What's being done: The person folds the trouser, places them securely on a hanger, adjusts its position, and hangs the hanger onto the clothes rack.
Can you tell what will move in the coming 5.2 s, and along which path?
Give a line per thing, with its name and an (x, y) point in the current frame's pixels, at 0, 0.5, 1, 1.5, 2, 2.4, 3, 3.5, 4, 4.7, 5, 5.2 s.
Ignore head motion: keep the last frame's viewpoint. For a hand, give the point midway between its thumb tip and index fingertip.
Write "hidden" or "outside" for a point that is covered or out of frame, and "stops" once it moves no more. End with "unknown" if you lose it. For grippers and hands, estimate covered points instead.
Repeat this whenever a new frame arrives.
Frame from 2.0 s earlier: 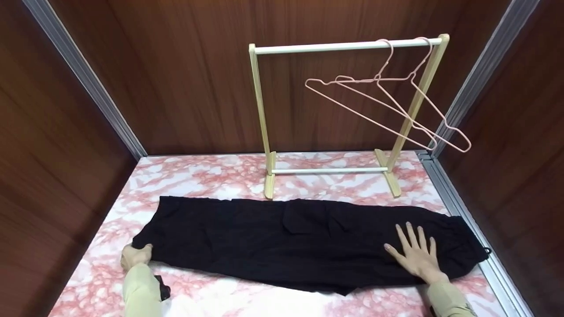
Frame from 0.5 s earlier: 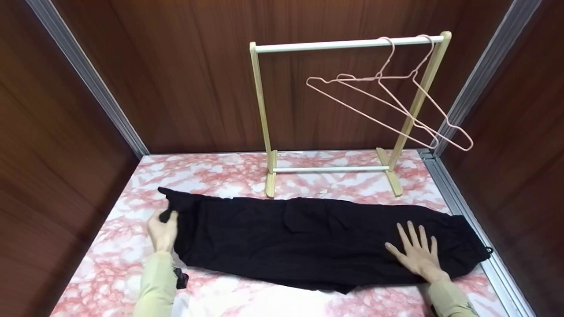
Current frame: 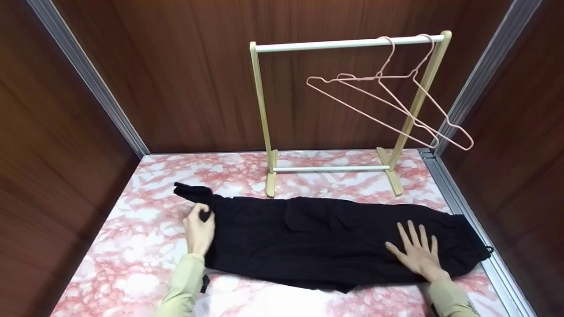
black trousers: (328, 243) (333, 242) (339, 242) (343, 242) (345, 243) stops
left hand: (215, 209) (252, 219) (287, 234) (306, 251) (284, 220) (267, 211) (298, 195) (292, 208) (303, 253) (313, 235) (320, 251) (322, 254)
right hand: (396, 229) (396, 230) (396, 231) (396, 230) (396, 230) (396, 230) (396, 230) (395, 228) (336, 231) (323, 233) stops

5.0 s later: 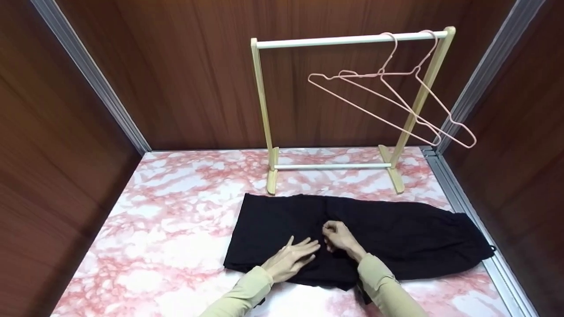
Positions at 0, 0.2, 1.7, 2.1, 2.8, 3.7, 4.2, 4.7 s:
left hand: (321, 248) (322, 251) (302, 249) (296, 246) (281, 244) (264, 246) (269, 196) (269, 197)
right hand: (326, 229) (326, 229) (322, 198) (321, 194) (329, 198) (339, 209) (341, 221) (345, 224)

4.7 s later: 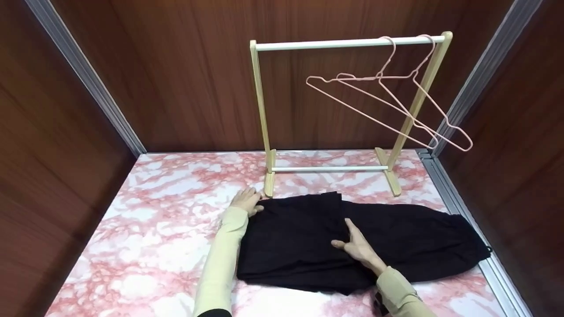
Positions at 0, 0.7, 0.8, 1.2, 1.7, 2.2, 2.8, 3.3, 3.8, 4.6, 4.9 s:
left hand: (266, 200) (278, 198) (279, 197) (274, 201) (277, 198) (284, 196) (280, 193) (280, 195) (275, 197) (279, 195) (270, 190)
right hand: (343, 227) (347, 224) (347, 222) (355, 220) (362, 219) (349, 201) (363, 196) (364, 218) (368, 226) (373, 246) (369, 225)

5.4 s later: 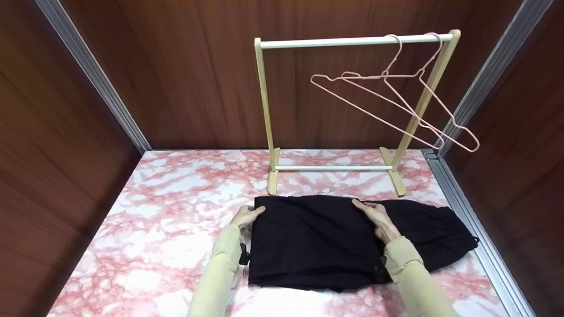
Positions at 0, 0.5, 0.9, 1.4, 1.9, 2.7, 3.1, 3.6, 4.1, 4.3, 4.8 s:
left hand: (265, 206) (270, 201) (269, 200) (273, 207) (274, 207) (279, 214) (278, 215) stops

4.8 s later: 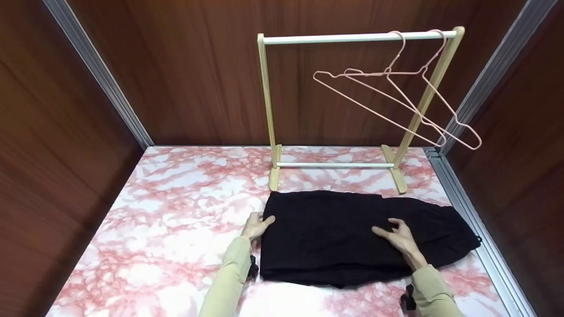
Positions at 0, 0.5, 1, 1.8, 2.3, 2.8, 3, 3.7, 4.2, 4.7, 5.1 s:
black trousers: (356, 238) (333, 244) (330, 243) (332, 243) (334, 244) (335, 244) (335, 243) (339, 242) stops
left hand: (278, 215) (252, 216) (263, 195) (281, 195) (284, 197) (284, 200) (284, 202) (279, 195) (281, 191) (287, 194) (288, 194)
right hand: (385, 221) (362, 228) (349, 207) (369, 192) (372, 198) (376, 198) (382, 194) (396, 201) (399, 202) (394, 219) (406, 210)

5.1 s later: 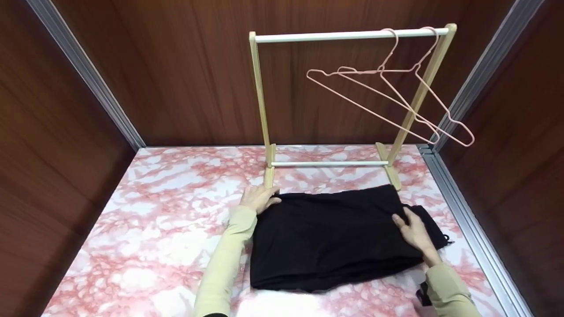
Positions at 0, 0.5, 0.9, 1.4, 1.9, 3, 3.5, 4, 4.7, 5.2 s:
black trousers: (338, 240) (342, 241) (342, 242) (349, 240) (353, 242) (355, 242) (353, 242) (340, 238) stops
left hand: (283, 194) (290, 197) (286, 195) (293, 191) (291, 193) (277, 198) (287, 206) (271, 199) (308, 208) (304, 209)
right hand: (401, 207) (415, 210) (418, 214) (436, 213) (443, 224) (439, 242) (436, 211) (418, 205) (372, 211) (371, 215)

